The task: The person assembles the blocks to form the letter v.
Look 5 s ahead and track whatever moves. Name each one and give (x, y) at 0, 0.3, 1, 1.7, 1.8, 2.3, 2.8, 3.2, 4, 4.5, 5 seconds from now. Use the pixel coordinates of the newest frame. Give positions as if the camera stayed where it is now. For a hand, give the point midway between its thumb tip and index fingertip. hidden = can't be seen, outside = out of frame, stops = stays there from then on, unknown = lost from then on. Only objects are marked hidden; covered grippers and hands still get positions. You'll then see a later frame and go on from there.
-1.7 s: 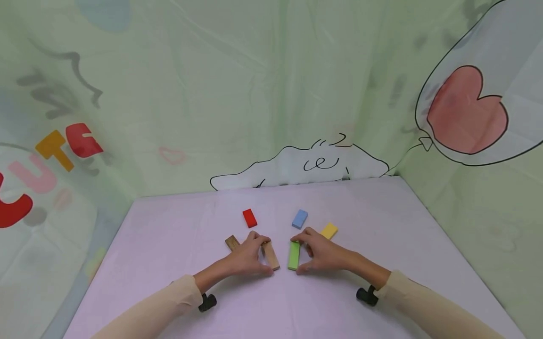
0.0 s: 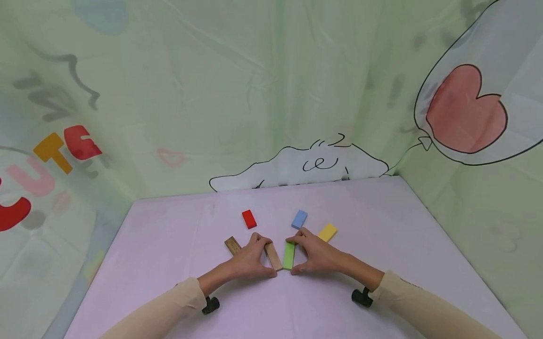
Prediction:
right hand: (301, 257) (302, 257) (302, 255) (302, 255) (302, 255) (302, 255) (302, 255) (304, 242) (311, 222) stops

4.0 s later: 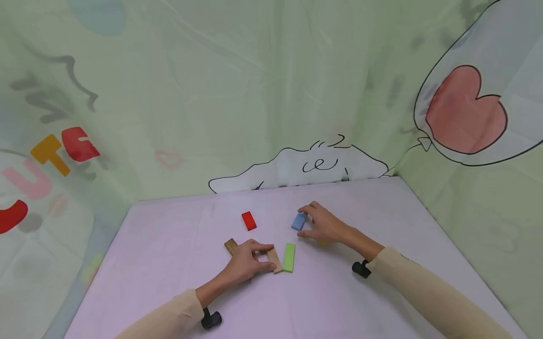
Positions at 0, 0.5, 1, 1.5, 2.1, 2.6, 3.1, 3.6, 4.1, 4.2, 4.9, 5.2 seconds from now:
blue block: (300, 220) (300, 219) (299, 219) (299, 219) (299, 220) (300, 220) (298, 224) (295, 231) stops
right hand: (311, 223) (312, 219) (311, 220) (311, 221) (311, 222) (312, 222) (310, 226) (307, 232) (306, 235) stops

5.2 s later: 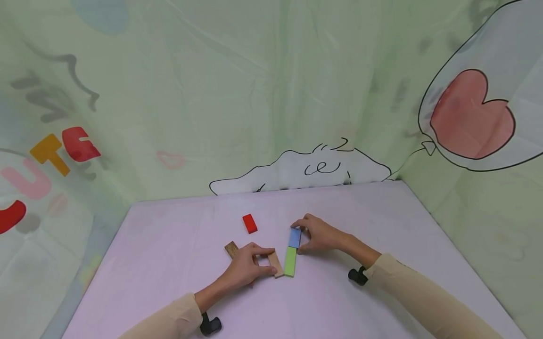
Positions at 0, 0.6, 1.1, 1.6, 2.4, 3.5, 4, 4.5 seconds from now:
right hand: (306, 240) (307, 239) (306, 240) (307, 239) (317, 232) (337, 237) (339, 241) (341, 242)

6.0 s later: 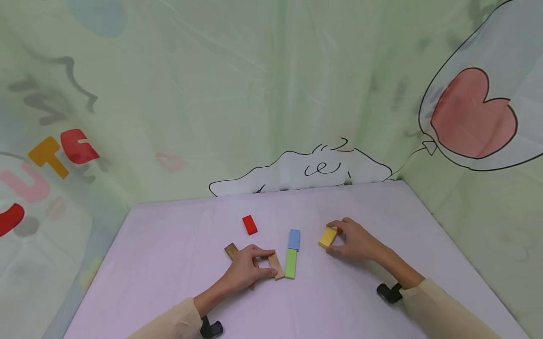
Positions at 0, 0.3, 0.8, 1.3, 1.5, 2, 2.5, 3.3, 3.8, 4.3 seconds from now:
yellow block: (327, 237) (325, 233) (320, 228) (316, 224) (312, 223) (305, 220) (298, 219) stops
right hand: (339, 240) (337, 235) (331, 229) (328, 224) (325, 223) (316, 220) (310, 220) stops

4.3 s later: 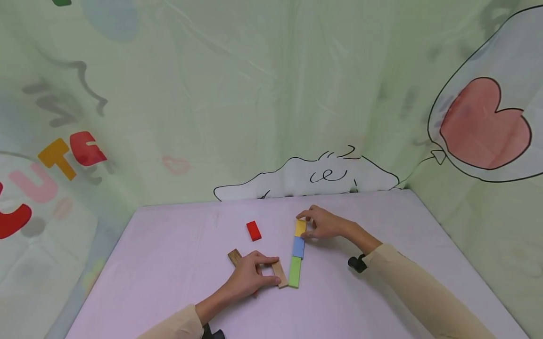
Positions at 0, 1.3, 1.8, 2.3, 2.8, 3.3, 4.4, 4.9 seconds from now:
right hand: (311, 228) (312, 229) (313, 229) (313, 230) (311, 246) (308, 256) (307, 260) (307, 260)

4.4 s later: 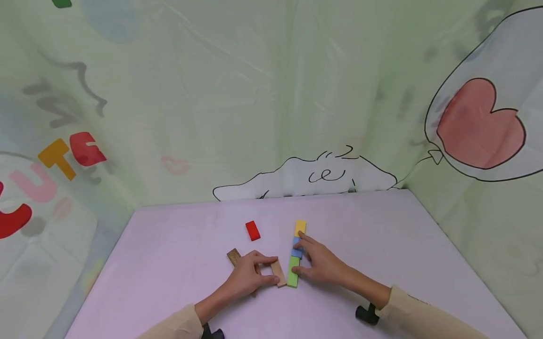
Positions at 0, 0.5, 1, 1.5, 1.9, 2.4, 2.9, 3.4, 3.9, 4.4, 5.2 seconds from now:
left hand: (291, 267) (292, 268) (292, 268) (292, 267) (287, 266) (272, 247) (260, 234) (259, 229) (265, 230) stops

